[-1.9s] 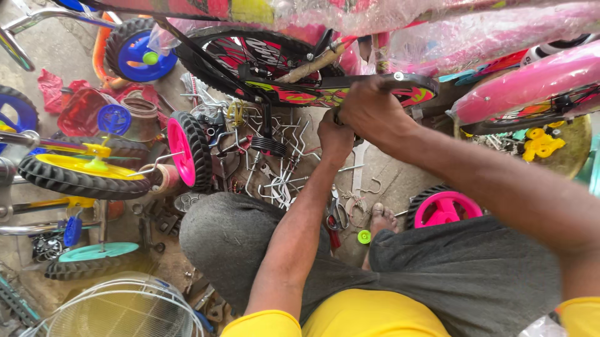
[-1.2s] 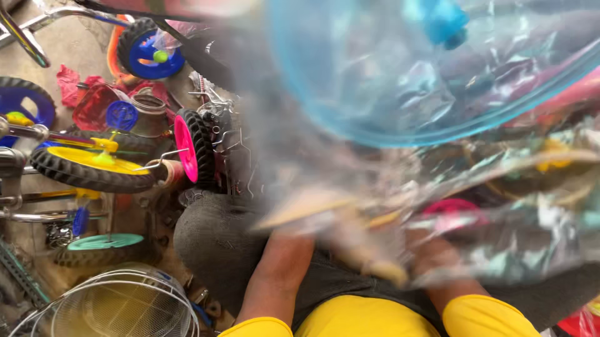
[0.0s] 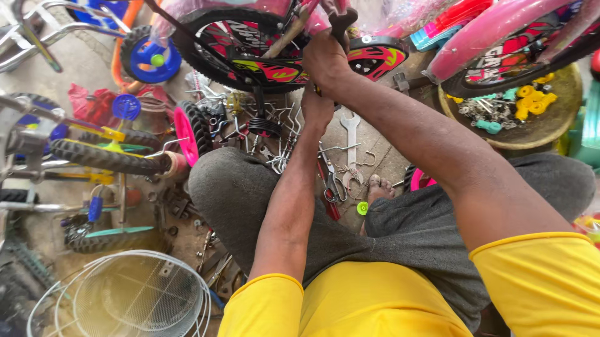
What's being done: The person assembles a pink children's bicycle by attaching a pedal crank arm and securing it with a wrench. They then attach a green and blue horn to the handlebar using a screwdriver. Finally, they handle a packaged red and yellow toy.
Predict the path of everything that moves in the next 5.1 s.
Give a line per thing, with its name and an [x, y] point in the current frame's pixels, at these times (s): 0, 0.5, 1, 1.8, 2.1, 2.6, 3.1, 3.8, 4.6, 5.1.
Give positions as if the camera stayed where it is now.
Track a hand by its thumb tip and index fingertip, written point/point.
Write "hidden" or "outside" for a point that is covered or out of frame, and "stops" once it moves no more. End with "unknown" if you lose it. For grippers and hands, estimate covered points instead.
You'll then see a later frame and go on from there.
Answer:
dark open-ended wrench: [340, 30] [401, 81] [390, 80] [393, 68] [395, 58] [347, 42] [334, 68] [361, 71] [393, 75] [395, 56]
black bicycle pedal: [322, 92] [331, 98] [330, 94] [324, 86] [323, 86] [331, 108] [332, 101] [334, 91] [334, 97] [338, 93]
pink children's bicycle: [337, 19] [337, 19] [337, 19] outside outside stops
left hand: [334, 87]/[320, 79] [338, 92]/[318, 75] [313, 68]/[296, 51] outside [335, 85]/[330, 84] [335, 93]/[335, 91] [336, 92]/[337, 95] [340, 88]/[340, 87] [340, 90]/[341, 89] [344, 92]/[342, 89]
right hand: [329, 66]/[333, 63] [370, 72]/[371, 70] [368, 76]/[368, 76] [359, 69]/[362, 67] [363, 60]/[363, 61] [329, 79]/[333, 72] [324, 77]/[321, 71] [305, 110]/[309, 102] [371, 77]/[376, 75] [358, 67]/[359, 72]

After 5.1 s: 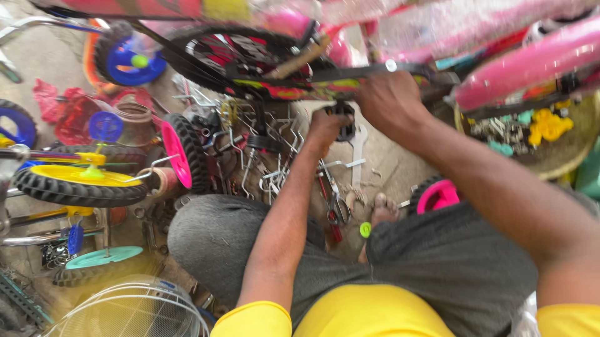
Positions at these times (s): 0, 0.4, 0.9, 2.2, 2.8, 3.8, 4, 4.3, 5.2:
dark open-ended wrench: [408, 92] [407, 108] hidden [383, 90] hidden [404, 99] [403, 86] [402, 81] [376, 109]
right hand: [367, 102]/[367, 107] [377, 113]/[384, 113] [328, 132]/[338, 119] [362, 112]/[365, 109] [313, 120]/[308, 113] [376, 103]/[370, 101] [354, 98]/[355, 99] [357, 98]/[360, 100] [373, 120]/[382, 115]

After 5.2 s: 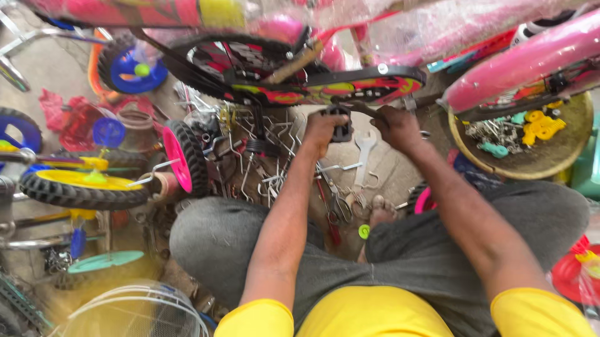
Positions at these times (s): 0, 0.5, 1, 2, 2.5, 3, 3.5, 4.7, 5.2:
dark open-ended wrench: [377, 115] [404, 106] [397, 113] [382, 115] [408, 92] [342, 75] [364, 94] [402, 99] [368, 57]
black bicycle pedal: [338, 124] [339, 127] [339, 126] [335, 126] [332, 130] [338, 139] [337, 133] [338, 123] [338, 126]
right hand: [374, 127]/[383, 121] [378, 115]/[382, 113] [365, 115]/[377, 112] [379, 129]/[385, 116] [368, 105]/[370, 106] [326, 103]/[331, 100] [358, 116]/[362, 117] [385, 101]/[390, 96] [346, 94]/[351, 90]

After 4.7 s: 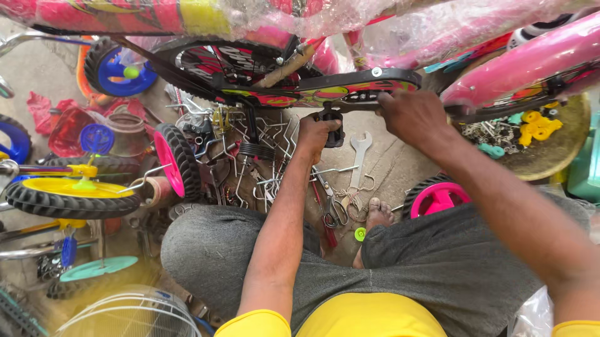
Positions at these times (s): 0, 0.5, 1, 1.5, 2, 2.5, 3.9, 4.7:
dark open-ended wrench: [398, 108] [363, 66] [294, 93] [402, 107] [386, 111] [385, 105] [371, 122] [360, 115]
pink children's bicycle: [354, 45] [354, 45] [354, 45] [354, 45] [354, 45] [349, 26] [374, 52] [351, 40]
left hand: [338, 122]/[338, 120] [340, 126]/[337, 124] [340, 126]/[336, 126] [342, 126]/[336, 124] [339, 124]/[330, 123] [336, 115]/[331, 114] [329, 129]/[321, 125] [327, 127]/[318, 122]
right hand: [381, 109]/[385, 104] [341, 104]/[345, 100] [320, 110]/[316, 106] [377, 111]/[387, 114] [366, 116]/[374, 112] [370, 111]/[377, 107] [377, 133]/[371, 125] [366, 124]/[366, 117]

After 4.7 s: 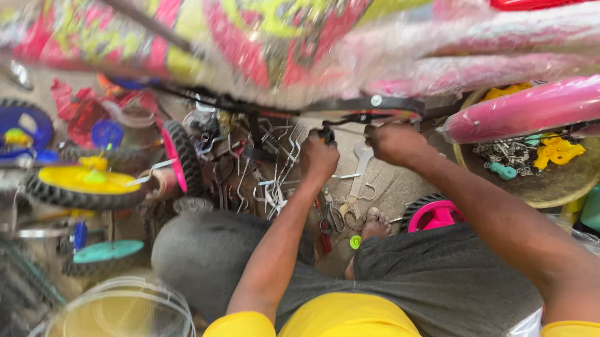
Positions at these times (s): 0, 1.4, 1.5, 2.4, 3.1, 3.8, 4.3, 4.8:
dark open-ended wrench: [366, 135] [362, 135] [363, 131] [316, 134] [317, 139] [317, 143] [309, 168] [281, 150]
black bicycle pedal: [326, 139] [320, 145] [324, 147] [359, 143] [368, 133] [374, 169] stops
pink children's bicycle: [361, 61] [348, 57] [350, 50] [341, 55] [343, 50] [361, 63] [356, 83] [356, 82]
left hand: [331, 144]/[322, 137] [328, 149]/[321, 145] [330, 148]/[322, 142] [364, 151]/[349, 144] [382, 159]/[362, 150] [279, 155]/[265, 149] [170, 79]/[164, 85] [149, 66]/[168, 76]
right hand: [370, 145]/[372, 137] [364, 140]/[370, 137] [363, 139]/[370, 137] [295, 140]/[300, 132] [256, 136]/[255, 134] [315, 153]/[319, 148] [306, 178]/[303, 176] [268, 156]/[266, 153]

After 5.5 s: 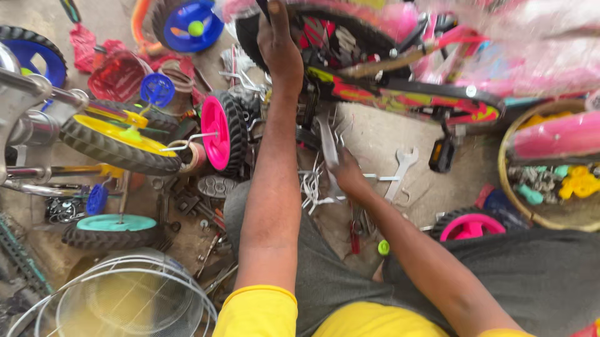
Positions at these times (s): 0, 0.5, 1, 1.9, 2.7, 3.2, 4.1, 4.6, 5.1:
dark open-ended wrench: [328, 145] [344, 110] [338, 111] [347, 108] [350, 107] [342, 85] [347, 83] [352, 84] [347, 132]
pink children's bicycle: [450, 58] [447, 57] [454, 61] [456, 65] [460, 49] [446, 49] [452, 58] [454, 64] [443, 57]
left hand: [274, 7]/[290, 17] [275, 9]/[287, 13] [279, 11]/[289, 21] [280, 14]/[289, 20] [282, 8]/[271, 8] [276, 10]/[285, 24] [282, 12]/[287, 23] [281, 16]/[286, 23] [309, 52]/[287, 53]
right hand: [329, 157]/[336, 140] [363, 128]/[355, 112] [354, 134]/[357, 128] [364, 123]/[366, 121] [361, 117]/[368, 116] [347, 90]/[350, 94] [354, 95]/[356, 94] [360, 104]/[362, 100] [358, 141]/[360, 143]

